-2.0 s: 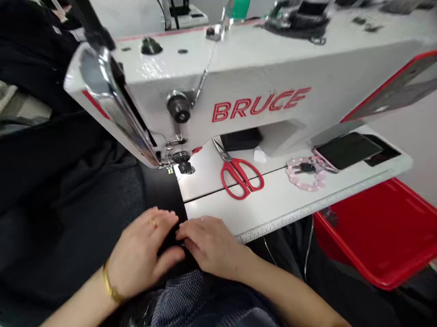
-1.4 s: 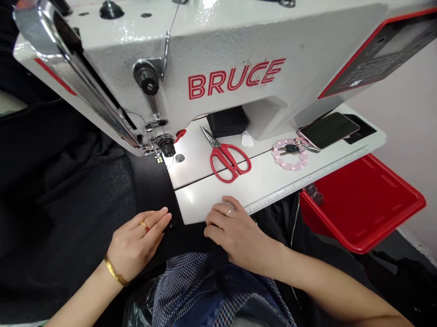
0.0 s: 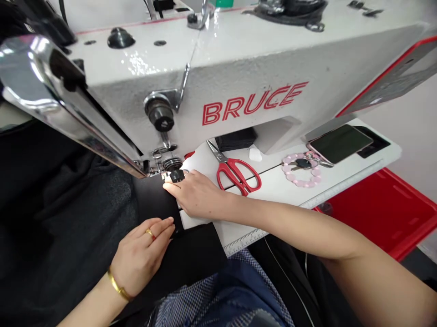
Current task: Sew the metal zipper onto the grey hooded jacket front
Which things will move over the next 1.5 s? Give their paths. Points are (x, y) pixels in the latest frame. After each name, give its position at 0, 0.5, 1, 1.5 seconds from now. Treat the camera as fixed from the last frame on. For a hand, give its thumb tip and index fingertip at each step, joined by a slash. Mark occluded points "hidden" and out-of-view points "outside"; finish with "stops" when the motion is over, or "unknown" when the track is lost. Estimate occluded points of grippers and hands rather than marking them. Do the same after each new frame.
dark grey jacket: (79, 218) (80, 215) (78, 215) (62, 215)
left hand: (169, 235)/(176, 227) (164, 220)/(169, 212) (168, 230)/(178, 222) (165, 211)/(173, 206)
right hand: (178, 192)/(172, 191) (195, 278)/(206, 249) (184, 227)/(172, 209) (179, 197)/(171, 195)

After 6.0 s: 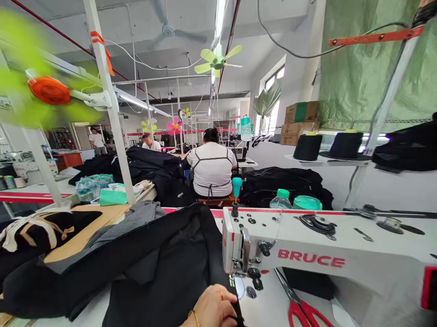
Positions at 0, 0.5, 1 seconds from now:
dark grey jacket: (157, 268) (167, 256) (158, 267)
left hand: (231, 326)/(235, 321) (227, 314)/(232, 318) (232, 322)/(235, 322)

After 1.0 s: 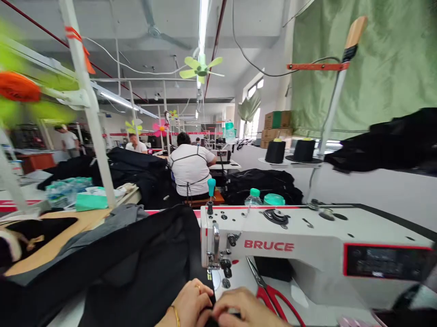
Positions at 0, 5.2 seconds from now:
right hand: (216, 321)/(211, 323) (257, 266)/(253, 268)

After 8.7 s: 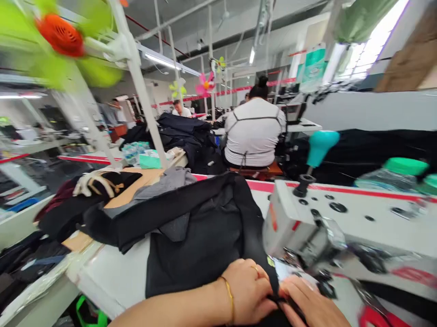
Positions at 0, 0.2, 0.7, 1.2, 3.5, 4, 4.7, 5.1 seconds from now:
dark grey jacket: (198, 236) (194, 231) (207, 225) (210, 225) (233, 240) (209, 230) (209, 223) (209, 220)
left hand: (274, 306)/(265, 289) (268, 288)/(269, 294) (268, 286)/(270, 293) (269, 285)/(274, 285) (279, 296)/(280, 286) (263, 293)/(275, 296) (271, 284)/(278, 285) (264, 282)/(274, 285)
right hand: (282, 291)/(278, 292) (280, 298)/(281, 297) (281, 300)/(284, 297) (284, 295)/(281, 287) (287, 324)/(290, 308) (292, 316)/(294, 310) (285, 302)/(282, 280) (292, 303)/(294, 291)

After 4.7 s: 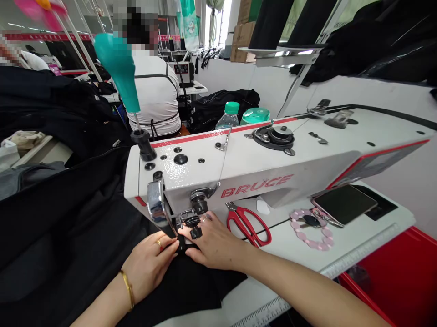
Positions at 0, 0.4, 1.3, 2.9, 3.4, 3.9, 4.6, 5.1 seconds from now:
dark grey jacket: (82, 241) (82, 235) (79, 235) (71, 248) (58, 244) (68, 245) (89, 229) (91, 233)
red-handled scissors: (244, 220) (244, 220) (244, 220) (244, 220) (244, 220) (244, 220) (246, 226) (225, 234)
left hand: (174, 250)/(181, 244) (170, 251)/(180, 245) (172, 245)/(179, 243) (198, 249)/(179, 245) (179, 246)/(172, 245) (180, 253)/(176, 267) (185, 256)/(189, 246) (186, 258)/(190, 246)
right hand: (187, 253)/(185, 236) (192, 250)/(194, 238) (194, 240)/(186, 245) unknown

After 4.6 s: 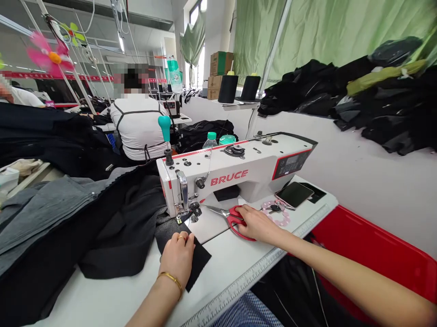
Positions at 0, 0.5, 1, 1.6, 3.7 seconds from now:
dark grey jacket: (113, 227) (114, 230) (116, 231) (112, 228) (93, 244)
red-handled scissors: (232, 218) (218, 225) (213, 223) (238, 216) (243, 214)
left hand: (189, 243)/(192, 238) (190, 244)/(192, 238) (189, 244)/(191, 240) (178, 234)/(176, 229) (148, 250)/(157, 238)
right hand: (239, 221)/(236, 215) (218, 227)/(221, 217) (214, 227)/(218, 217) (243, 218)/(245, 216) (165, 264)/(170, 252)

